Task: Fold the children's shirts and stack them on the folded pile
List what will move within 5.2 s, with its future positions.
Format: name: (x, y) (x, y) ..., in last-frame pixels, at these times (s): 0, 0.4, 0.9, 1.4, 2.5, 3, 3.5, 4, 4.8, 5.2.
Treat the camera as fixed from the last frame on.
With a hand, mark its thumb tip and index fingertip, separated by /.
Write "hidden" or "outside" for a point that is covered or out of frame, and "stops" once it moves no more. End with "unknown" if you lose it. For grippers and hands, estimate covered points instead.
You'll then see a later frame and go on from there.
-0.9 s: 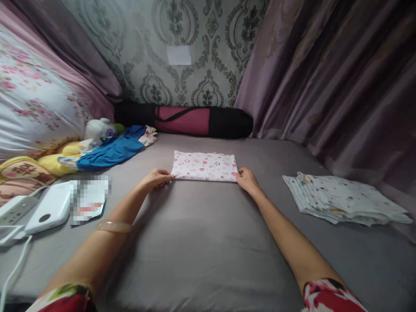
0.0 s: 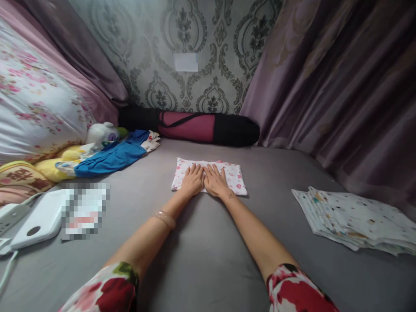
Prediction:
left hand: (204, 176)/(203, 168) (205, 174)/(203, 166) (203, 172)/(200, 164) (194, 171)/(188, 163) (181, 168)/(184, 165) (178, 165)/(181, 162) (171, 163)/(175, 161) (170, 162)/(177, 163) (183, 165)/(183, 161) (198, 176)/(198, 168)
right hand: (206, 177)/(205, 167) (208, 175)/(206, 166) (213, 174)/(212, 165) (222, 174)/(226, 165) (218, 170)/(220, 163) (199, 168)/(203, 161) (184, 167)/(188, 161) (175, 166)/(178, 160) (197, 169)/(200, 160) (201, 174)/(203, 166)

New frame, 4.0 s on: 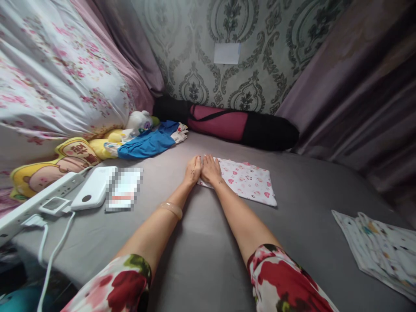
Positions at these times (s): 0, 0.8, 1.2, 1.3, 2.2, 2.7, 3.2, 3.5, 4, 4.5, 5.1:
left hand: (198, 157)/(203, 158) (210, 162)/(210, 158) (224, 176)/(223, 167) (224, 175)/(223, 167) (222, 173)/(217, 162) (234, 173)/(234, 165) (228, 168)/(228, 161) (230, 168)/(231, 161) (231, 168)/(232, 163) (213, 160)/(213, 160) (214, 159)/(214, 157)
right hand: (202, 162)/(204, 155) (224, 168)/(227, 159) (227, 174)/(229, 166) (229, 173)/(231, 165) (256, 177)/(262, 171) (244, 172)/(245, 164) (254, 172)/(254, 166) (252, 172)/(252, 165) (244, 172)/(242, 164) (259, 171)/(258, 169) (264, 171)/(261, 168)

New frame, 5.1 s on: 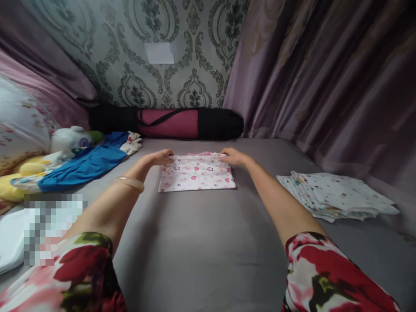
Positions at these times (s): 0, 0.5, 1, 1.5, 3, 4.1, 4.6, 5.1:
pink and white patterned child's shirt: (198, 172) (203, 153) (204, 193) stops
left hand: (173, 161)/(174, 159) (167, 147)/(168, 147) (158, 208)/(174, 205) (196, 193)/(199, 187) (192, 185)/(189, 176) (170, 189)/(172, 181) (166, 186)/(170, 180) (161, 183)/(167, 178)
right hand: (221, 159)/(219, 158) (237, 154)/(233, 150) (244, 208)/(232, 208) (219, 192)/(213, 181) (216, 183)/(217, 174) (209, 195)/(211, 181) (193, 198)/(195, 183) (180, 198)/(182, 184)

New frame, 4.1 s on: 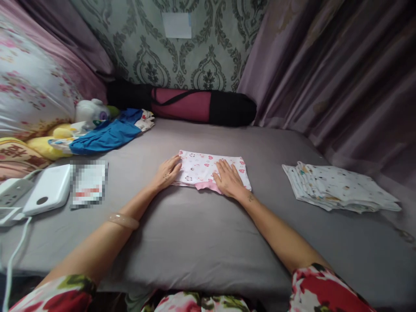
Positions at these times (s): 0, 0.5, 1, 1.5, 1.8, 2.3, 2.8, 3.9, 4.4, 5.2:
left hand: (181, 164)/(183, 158) (177, 160)/(181, 157) (173, 158)/(178, 155) (170, 156)/(175, 154) (170, 157)/(175, 154) (204, 163)/(204, 155) (210, 171)/(208, 161) (215, 182)/(213, 167) (188, 162)/(184, 156) (184, 170)/(177, 170)
right hand: (216, 173)/(218, 162) (200, 174)/(203, 162) (189, 173)/(191, 162) (174, 164)/(178, 154) (173, 159)/(177, 151) (206, 164)/(206, 155) (216, 166)/(219, 157) (218, 177)/(218, 165) (244, 168)/(240, 166) (237, 175)/(239, 173)

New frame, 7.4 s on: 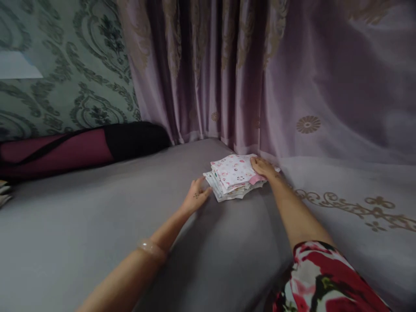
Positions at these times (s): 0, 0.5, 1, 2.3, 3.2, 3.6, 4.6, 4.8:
pink and white patterned child's shirt: (239, 170) (190, 188) stops
blue Pepsi T-shirt: outside outside outside hidden outside (17, 243) (119, 227) (119, 226)
left hand: (211, 187)/(207, 177) (128, 204)/(125, 199) (107, 207)/(104, 200) unknown
right hand: (253, 158)/(252, 160) (227, 176)/(223, 166) (212, 170)/(209, 161) (118, 215)/(122, 202) (75, 200)/(80, 191) (98, 180)/(113, 181) (139, 179)/(144, 182) (149, 176)/(156, 178)

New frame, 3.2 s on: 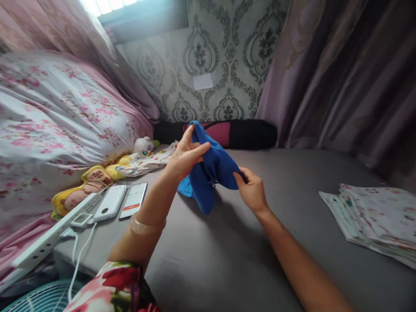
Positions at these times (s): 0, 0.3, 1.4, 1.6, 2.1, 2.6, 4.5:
blue Pepsi T-shirt: (208, 169) (250, 188) (253, 205) (256, 205) (264, 206) (251, 190) (234, 145)
left hand: (210, 142)/(202, 125) (226, 163)/(216, 156) (232, 174)/(230, 171) (237, 190)/(239, 184) (247, 192)/(253, 189) (216, 154)/(215, 155) unknown
right hand: (235, 170)/(234, 165) (291, 167)/(286, 170) (275, 173)/(272, 177) (288, 175)/(287, 179) (305, 178)/(303, 179) (281, 171)/(276, 172) (279, 85)/(278, 88)

